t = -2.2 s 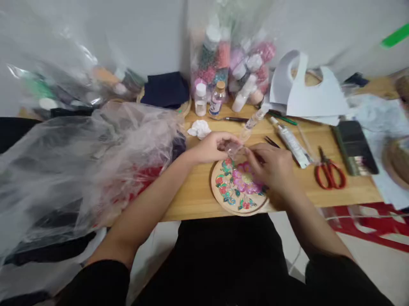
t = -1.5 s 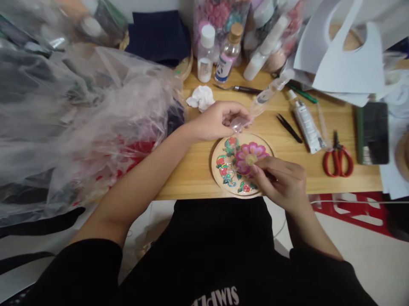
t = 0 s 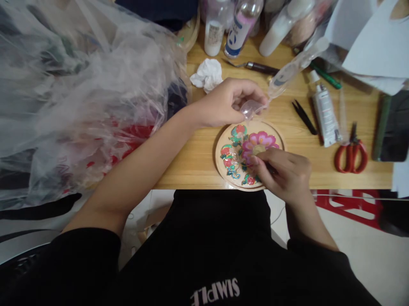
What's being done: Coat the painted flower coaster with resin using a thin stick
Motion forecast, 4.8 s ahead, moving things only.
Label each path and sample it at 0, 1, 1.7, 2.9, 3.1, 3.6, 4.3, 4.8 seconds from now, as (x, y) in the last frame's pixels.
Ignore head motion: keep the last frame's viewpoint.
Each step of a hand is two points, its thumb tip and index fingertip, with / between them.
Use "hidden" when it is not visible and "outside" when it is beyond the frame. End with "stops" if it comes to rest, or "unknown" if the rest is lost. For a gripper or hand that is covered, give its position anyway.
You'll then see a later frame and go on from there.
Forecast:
thin wooden stick: (265, 162) (286, 111) (268, 168) (259, 166) (259, 165) (266, 165) (292, 112) (319, 129)
right hand: (252, 159)/(251, 163) (270, 112)/(267, 121) (255, 164)/(256, 170) (246, 164)/(247, 167) (246, 163)/(246, 168) (252, 163)/(251, 167) (274, 111)/(271, 121) (287, 127)/(283, 144)

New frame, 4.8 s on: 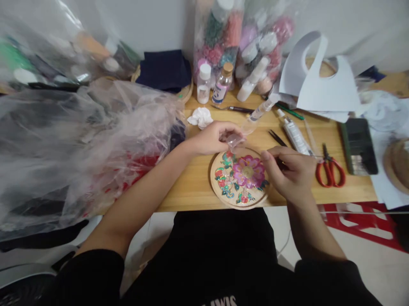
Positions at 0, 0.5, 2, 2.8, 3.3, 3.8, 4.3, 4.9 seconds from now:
thin wooden stick: (282, 155) (250, 188) (282, 154) (270, 152) (252, 187) (250, 187) (260, 187) (263, 150)
right hand: (261, 154)/(261, 167) (240, 186)/(240, 190) (262, 150)/(261, 160) (257, 148)/(259, 161) (243, 187)/(242, 190) (240, 187)/(241, 190) (246, 184)/(244, 188) (253, 147)/(253, 154)

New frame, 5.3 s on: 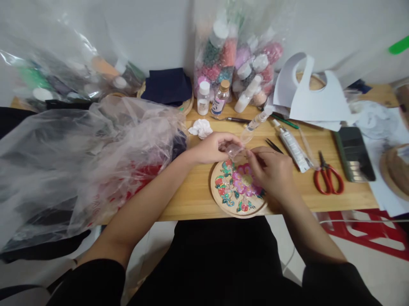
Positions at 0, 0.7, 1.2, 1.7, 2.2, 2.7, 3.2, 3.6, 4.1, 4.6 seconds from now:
thin wooden stick: (255, 153) (269, 177) (249, 193) (249, 193) (253, 194) (268, 162) (260, 152) (279, 173) (256, 197) (254, 197)
right hand: (246, 152)/(245, 158) (253, 174)/(254, 182) (240, 193)/(241, 195) (239, 193)/(238, 194) (241, 192)/(240, 195) (258, 159)/(257, 166) (248, 150)/(247, 159) (261, 169)/(262, 182) (246, 194)/(246, 197) (245, 194)/(245, 197)

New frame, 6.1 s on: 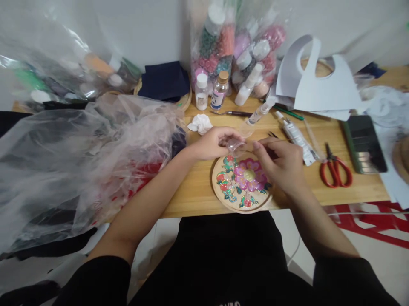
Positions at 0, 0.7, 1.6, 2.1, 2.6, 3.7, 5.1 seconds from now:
thin wooden stick: (266, 144) (260, 191) (255, 189) (279, 162) (259, 146) (260, 197) (282, 160)
left hand: (234, 156)/(243, 143) (241, 155)/(242, 142) (242, 156)/(242, 142) stops
right hand: (251, 144)/(251, 153) (249, 189)/(248, 190) (245, 186)/(245, 188) (262, 160)/(262, 169) (250, 146)/(252, 154) (250, 194)/(250, 198) (262, 155)/(261, 164)

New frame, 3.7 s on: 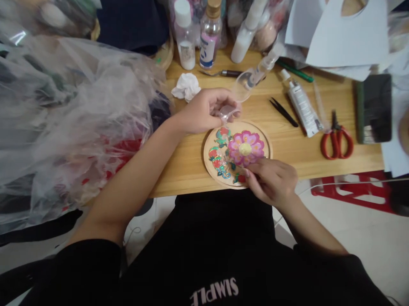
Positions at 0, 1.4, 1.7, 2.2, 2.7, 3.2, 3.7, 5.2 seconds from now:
thin wooden stick: (256, 172) (285, 128) (261, 116) (264, 120) (266, 166) (256, 169) (255, 169) (263, 121)
right hand: (245, 170)/(245, 174) (262, 123)/(260, 135) (250, 114)/(250, 123) (255, 114)/(253, 129) (252, 162)/(252, 166) (246, 167)/(247, 171) (245, 167)/(246, 171) (256, 116)/(255, 128)

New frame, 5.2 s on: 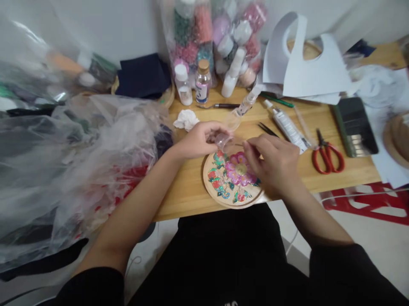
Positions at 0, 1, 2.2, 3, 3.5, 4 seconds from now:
thin wooden stick: (252, 146) (249, 143) (254, 185) (253, 183) (274, 160) (247, 142)
right hand: (245, 143)/(247, 152) (240, 139)/(240, 148) (243, 183)/(244, 185) (243, 183)/(242, 184) (252, 155)/(252, 164) (237, 141)/(241, 149)

